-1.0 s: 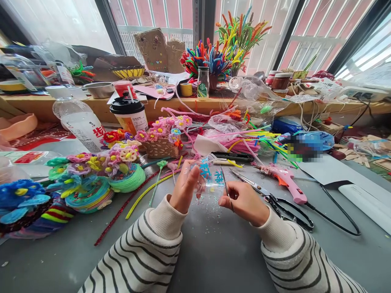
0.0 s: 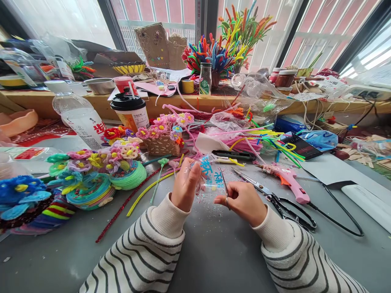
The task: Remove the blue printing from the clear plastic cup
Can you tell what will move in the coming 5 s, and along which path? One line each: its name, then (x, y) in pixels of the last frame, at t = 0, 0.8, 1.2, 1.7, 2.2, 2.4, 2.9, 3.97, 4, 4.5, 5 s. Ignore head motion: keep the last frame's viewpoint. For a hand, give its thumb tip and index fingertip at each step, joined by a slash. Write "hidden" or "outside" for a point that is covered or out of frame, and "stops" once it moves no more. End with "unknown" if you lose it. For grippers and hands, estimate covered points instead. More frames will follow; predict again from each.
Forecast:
left hand: (196, 163)/(199, 170) (193, 161)/(200, 168) (197, 163)/(201, 169) (198, 163)/(202, 170) (200, 163)/(204, 171) (203, 165)/(206, 173) (203, 164)/(206, 172) (205, 164)/(208, 173) (204, 164)/(208, 173) (208, 168)/(209, 175) (208, 167)/(208, 175)
right hand: (212, 195)/(235, 201) (213, 194)/(236, 200) (213, 192)/(237, 200) (212, 194)/(237, 199) (215, 191)/(237, 200) (215, 191)/(238, 199) (222, 189)/(237, 197) (226, 190)/(235, 200) stops

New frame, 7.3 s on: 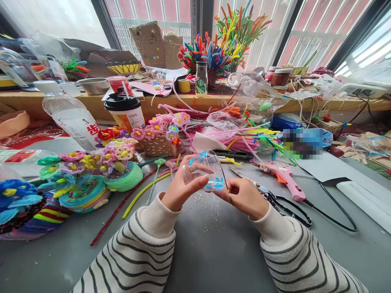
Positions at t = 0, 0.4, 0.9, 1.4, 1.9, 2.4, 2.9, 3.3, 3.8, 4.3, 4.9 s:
clear plastic cup with blue printing: (205, 172) (205, 173) (206, 177) (205, 175) (206, 175) (207, 178) (208, 179) (208, 181) stops
left hand: (210, 176)/(202, 161) (207, 175)/(202, 166) (211, 177)/(204, 169) (206, 173)/(203, 169) (208, 172)/(206, 174) (210, 173)/(207, 180) (210, 173)/(208, 178) (209, 174)/(208, 179) (209, 174)/(208, 182) stops
right hand: (214, 191)/(232, 198) (215, 191)/(230, 199) (216, 195)/(230, 200) (220, 191)/(232, 202) (220, 194)/(229, 202) (220, 194)/(230, 201) (223, 195)/(232, 200) (220, 193)/(234, 198) (218, 192)/(235, 198) (218, 187)/(237, 197) (219, 188)/(238, 197)

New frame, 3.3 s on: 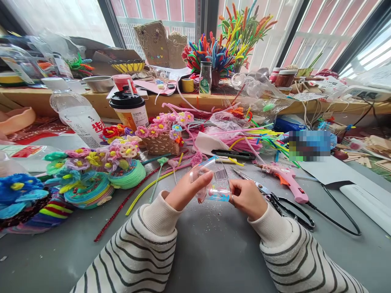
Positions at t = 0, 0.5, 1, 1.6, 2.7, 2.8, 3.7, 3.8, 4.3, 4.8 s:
left hand: (213, 173)/(211, 179) (214, 173)/(211, 181) (215, 174)/(212, 183) (216, 174)/(213, 184) (213, 179)/(205, 161) (212, 179)/(205, 161) (212, 175)/(205, 163) (213, 176)/(205, 164) (210, 172)/(206, 165) (207, 168)/(205, 168)
right hand: (222, 193)/(237, 198) (221, 191)/(238, 199) (220, 187)/(240, 197) (222, 188)/(241, 197) (220, 189)/(236, 198) (221, 189)/(235, 200) (215, 189)/(237, 198) (215, 189)/(236, 198) (213, 192)/(236, 198) (213, 193)/(236, 199)

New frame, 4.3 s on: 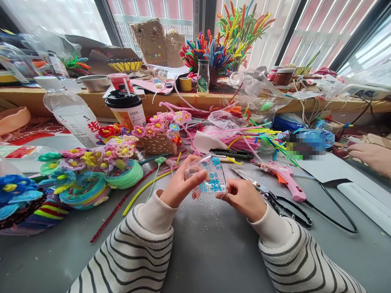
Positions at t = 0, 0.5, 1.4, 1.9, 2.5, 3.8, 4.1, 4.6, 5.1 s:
clear plastic cup with blue printing: (207, 175) (207, 177) (207, 179) (208, 179) (211, 175) (207, 167) (210, 170) stops
left hand: (207, 171)/(203, 164) (204, 167)/(203, 167) (205, 167)/(206, 170) (203, 168)/(205, 173) (196, 169)/(208, 164) (215, 188)/(203, 149) (216, 190)/(207, 152) (215, 189)/(204, 154) (216, 191)/(207, 156)
right hand: (211, 192)/(234, 198) (210, 193)/(234, 199) (213, 192)/(231, 199) (216, 191)/(232, 198) (216, 186)/(231, 199) (224, 194)/(231, 205) (223, 191)/(229, 201) (218, 189)/(235, 200) (219, 188)/(236, 199)

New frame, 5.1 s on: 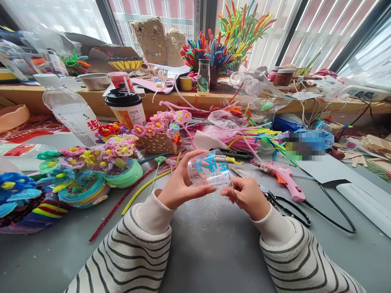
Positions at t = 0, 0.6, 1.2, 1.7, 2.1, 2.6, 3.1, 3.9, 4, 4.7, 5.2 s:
clear plastic cup with blue printing: (209, 171) (210, 171) (212, 173) (212, 173) (186, 150) (180, 146) (182, 147) (194, 154) (199, 157) (208, 171) (208, 171)
small metal scissors: (232, 185) (233, 184) (233, 185) (233, 185) (236, 176) (229, 180) (228, 181) (231, 178) (234, 176) (228, 187) (228, 189)
left hand: (216, 191)/(207, 156) (215, 192)/(208, 156) (216, 193)/(211, 158) (217, 192)/(211, 158) (168, 153)/(196, 147) (165, 150)/(192, 146) (171, 151)/(191, 147) (178, 158)/(196, 150) (185, 161)/(197, 151) (200, 169)/(207, 164) (204, 169)/(207, 165)
right hand: (219, 187)/(235, 199) (219, 189)/(235, 199) (218, 193)/(238, 198) (219, 192)/(238, 197) (223, 183)/(236, 196) (217, 187)/(230, 199) (216, 190)/(229, 201) (221, 186)/(230, 199) (225, 184)/(232, 198) (221, 198)/(228, 205) (214, 198)/(232, 205)

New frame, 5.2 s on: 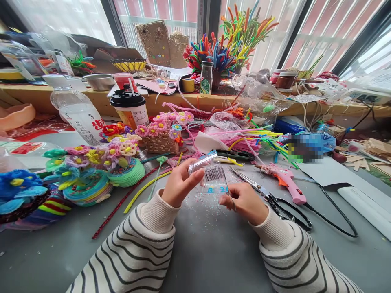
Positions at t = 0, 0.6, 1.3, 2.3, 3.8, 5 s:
clear plastic cup with blue printing: (210, 172) (208, 172) (207, 171) (210, 174) (209, 179) (212, 184)
small metal scissors: (229, 190) (227, 189) (228, 192) (230, 190) (228, 193) (232, 198)
left hand: (207, 169)/(208, 166) (203, 166)/(206, 167) (202, 167)/(205, 167) (202, 167)/(208, 170) (202, 168)/(207, 178) (207, 173)/(211, 183)

